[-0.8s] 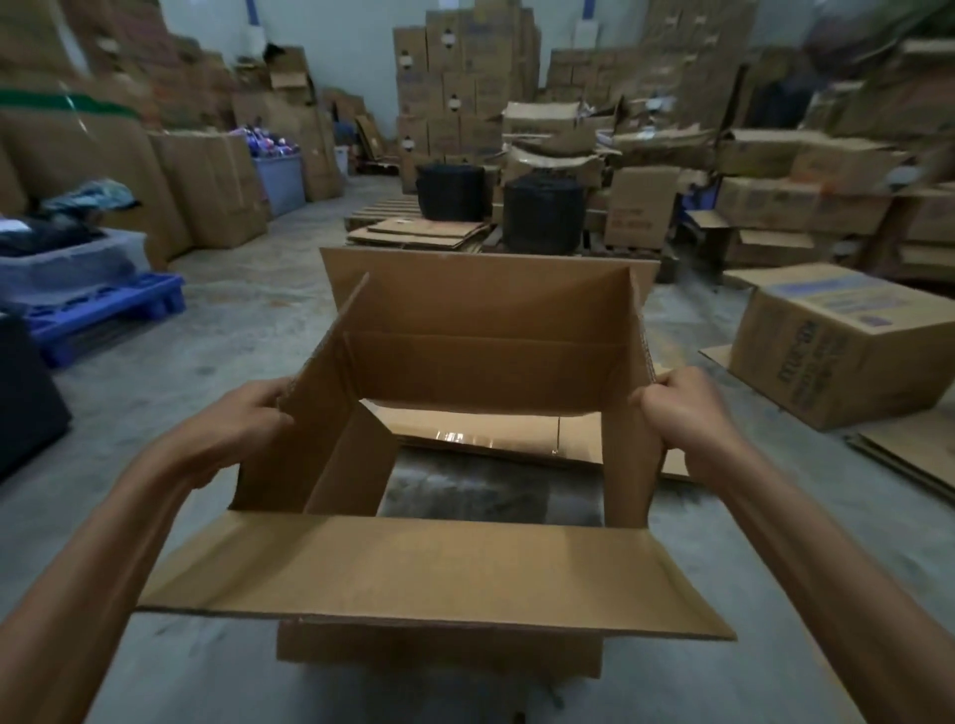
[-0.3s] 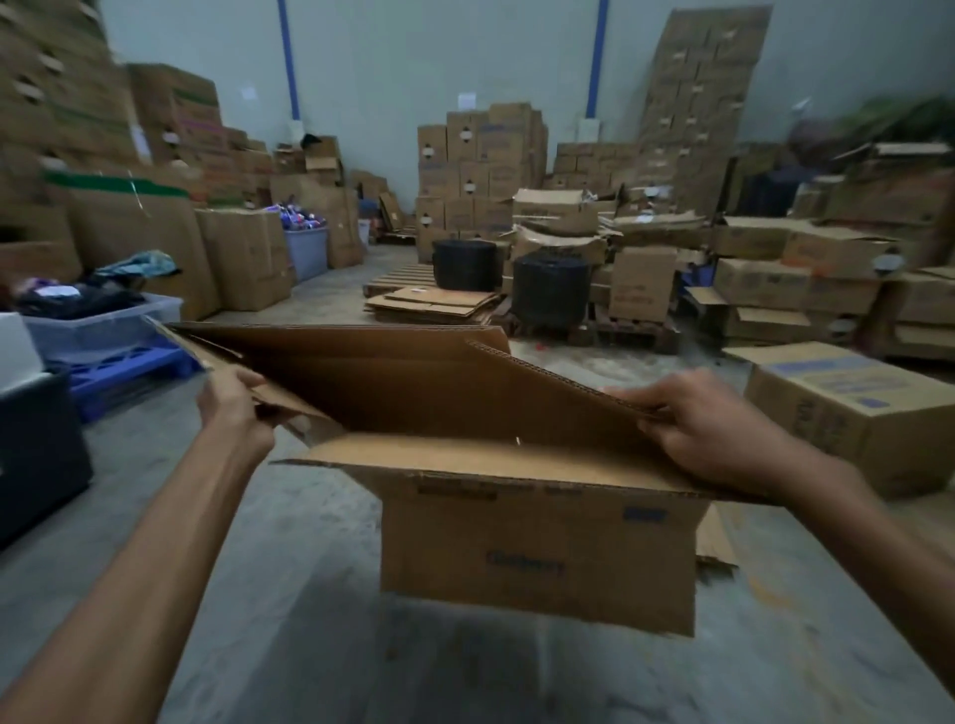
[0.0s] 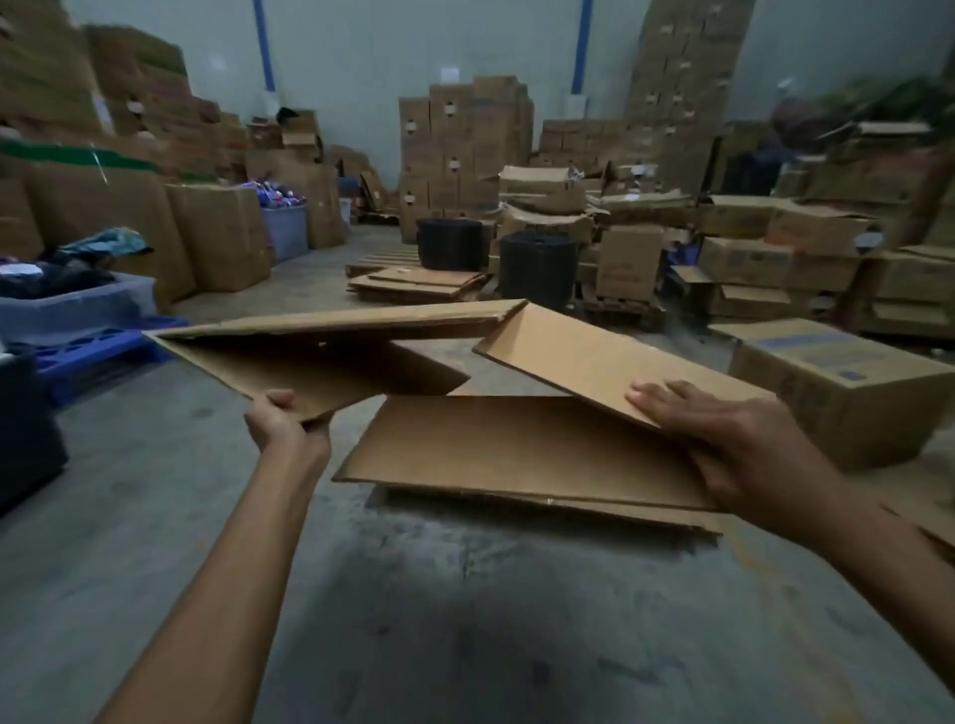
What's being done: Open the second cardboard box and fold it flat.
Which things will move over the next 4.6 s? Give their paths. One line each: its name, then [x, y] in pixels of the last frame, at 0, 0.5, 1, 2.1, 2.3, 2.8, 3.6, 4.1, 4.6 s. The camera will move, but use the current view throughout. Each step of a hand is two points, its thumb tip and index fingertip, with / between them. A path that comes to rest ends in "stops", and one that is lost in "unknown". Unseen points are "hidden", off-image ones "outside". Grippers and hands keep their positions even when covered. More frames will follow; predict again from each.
brown-striped KB-2099 cardboard box: [485, 396] [442, 639] [450, 644] [449, 654] [445, 654] [453, 641] [456, 592] [473, 441] [590, 328]
left hand: [299, 396]/[292, 386] [305, 720]/[317, 695] [384, 634]/[373, 604] outside/[365, 670] outside/[362, 668] [326, 695]/[360, 642] [332, 623]/[368, 587] [293, 394]/[312, 395] [483, 342]/[491, 331]
right hand: [684, 449]/[630, 391] outside [494, 654]/[510, 617] outside/[481, 702] outside/[471, 696] outside/[495, 710] [517, 654]/[472, 602] [534, 408]/[494, 389] [632, 339]/[611, 315]

